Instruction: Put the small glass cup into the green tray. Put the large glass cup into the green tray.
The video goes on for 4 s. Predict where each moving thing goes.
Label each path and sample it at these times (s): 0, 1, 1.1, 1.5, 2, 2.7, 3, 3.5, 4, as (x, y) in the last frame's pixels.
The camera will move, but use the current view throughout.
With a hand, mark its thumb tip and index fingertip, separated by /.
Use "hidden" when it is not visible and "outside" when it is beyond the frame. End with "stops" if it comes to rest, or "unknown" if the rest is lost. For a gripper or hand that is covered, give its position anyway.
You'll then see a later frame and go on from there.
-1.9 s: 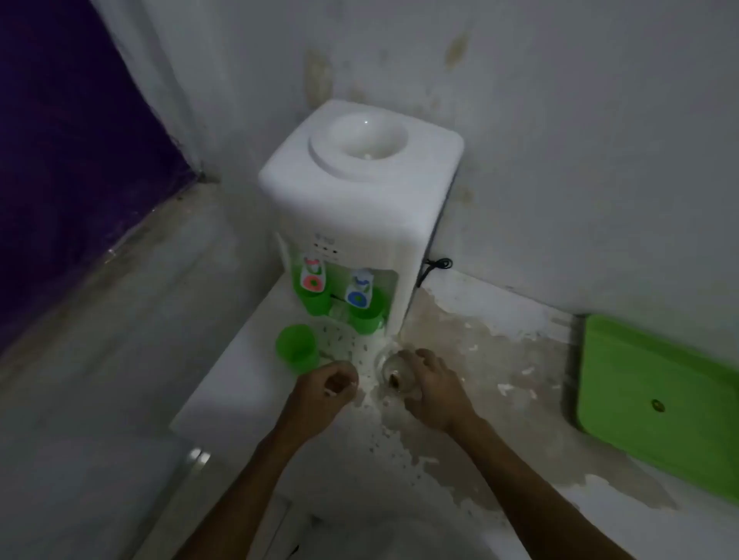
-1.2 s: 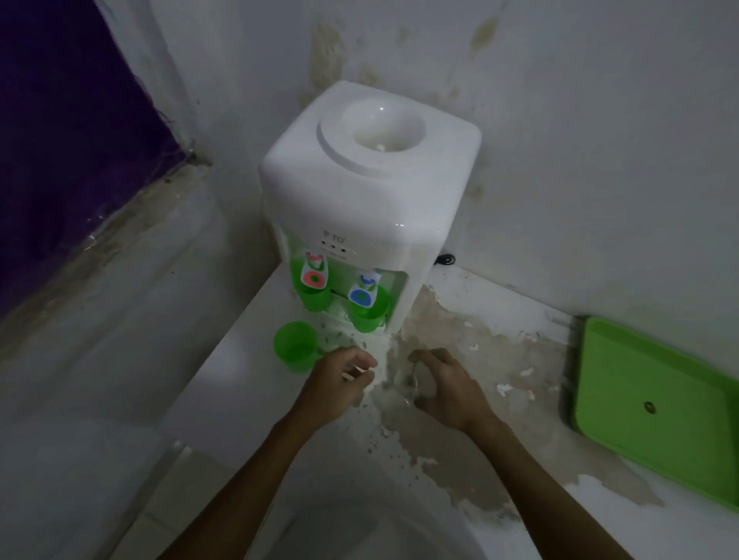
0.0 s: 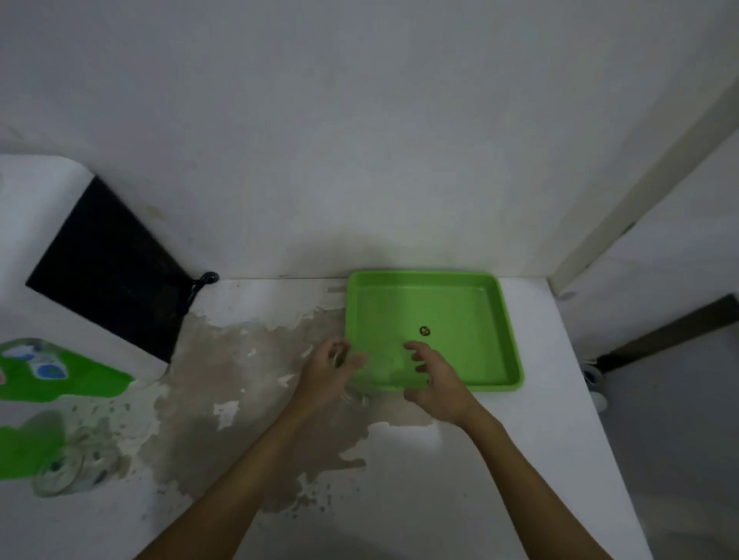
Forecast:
small clear glass cup: (365, 371) (378, 358) stops
large patterned glass cup: (78, 464) (78, 464) (78, 464) (78, 464) (78, 464) (72, 459) (91, 431) (254, 416) (404, 368)
left hand: (361, 357)/(352, 350) (381, 369)/(380, 345) (364, 374)/(364, 354) (179, 426)/(168, 422) outside outside (60, 437)/(59, 429) (225, 406)/(253, 402) (406, 363)/(395, 341)
right hand: (404, 395)/(405, 348) (401, 360)/(404, 342) (387, 363)/(388, 348) (233, 416)/(222, 409) (70, 488)/(84, 426) (34, 505)/(62, 442) (50, 475)/(77, 406) (235, 448)/(250, 393) (430, 367)/(440, 350)

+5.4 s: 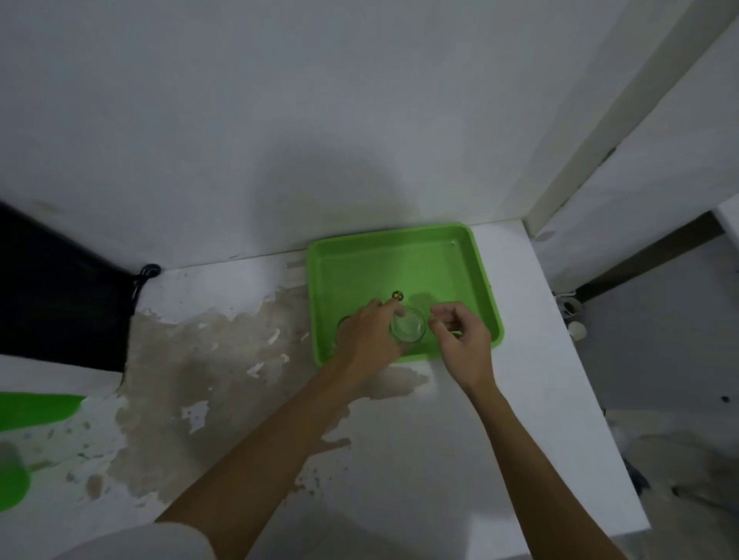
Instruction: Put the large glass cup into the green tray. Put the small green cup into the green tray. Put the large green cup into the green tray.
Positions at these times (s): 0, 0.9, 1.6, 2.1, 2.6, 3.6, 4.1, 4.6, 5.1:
small green plastic cup: (10, 485) (10, 485) (23, 468) (151, 408) (366, 394) (456, 319) (452, 314) (465, 316) (465, 316)
left hand: (411, 346)/(404, 313) outside outside (102, 460)/(75, 406) (350, 451)/(349, 398) (403, 386)/(403, 327) (384, 372)/(389, 337) (250, 438)/(251, 428) (32, 517)/(23, 513)
right hand: (435, 321)/(431, 315) (62, 471)/(50, 474) (51, 462)/(35, 467) (167, 411)/(167, 416) (381, 388)/(375, 385) (445, 332)/(460, 293) (437, 345)/(454, 303) (289, 407)/(287, 393) (70, 468)/(63, 448)

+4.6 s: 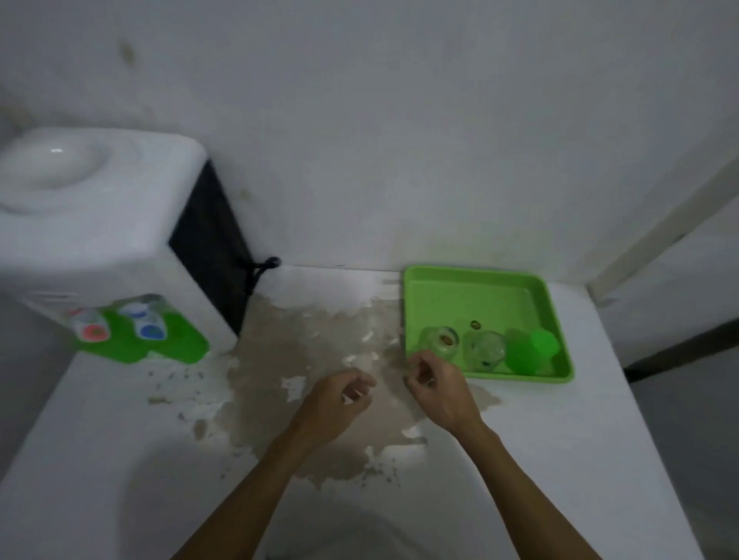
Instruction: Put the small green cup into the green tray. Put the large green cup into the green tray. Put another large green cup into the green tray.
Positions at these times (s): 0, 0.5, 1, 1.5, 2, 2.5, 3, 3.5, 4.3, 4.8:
large green plastic cup: (177, 339) (177, 339) (177, 339) (183, 388) (291, 376) (444, 310) (455, 307) (459, 313) (452, 312) (452, 312)
left hand: (368, 400)/(374, 390) (180, 426)/(181, 417) (121, 417)/(125, 408) (172, 430)/(160, 402) (291, 412)/(283, 382) (442, 324)/(429, 290) (465, 315)/(462, 282) (467, 323)/(467, 289) (329, 364)/(328, 354) (134, 388)/(116, 369)
right hand: (408, 379)/(406, 368) (225, 389)/(220, 372) (165, 364)/(165, 349) (183, 377)/(194, 389) (317, 364)/(317, 382) (479, 332)/(482, 325) (504, 304)/(509, 291) (495, 307)/(496, 298) (364, 348)/(359, 344) (193, 367)/(181, 367)

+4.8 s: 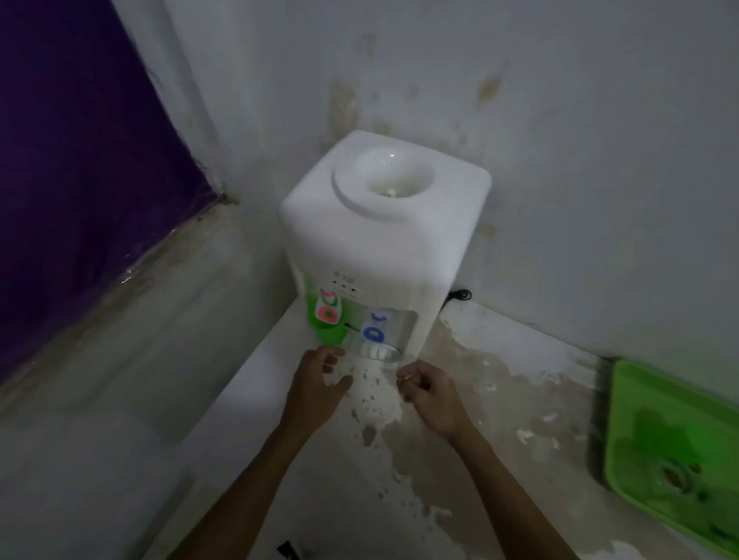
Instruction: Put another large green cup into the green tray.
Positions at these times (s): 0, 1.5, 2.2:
large green plastic cup: (328, 323) (473, 409) outside
left hand: (350, 382)/(343, 359) (499, 443)/(485, 388) outside
right hand: (406, 387)/(400, 384) (524, 441)/(512, 446) outside

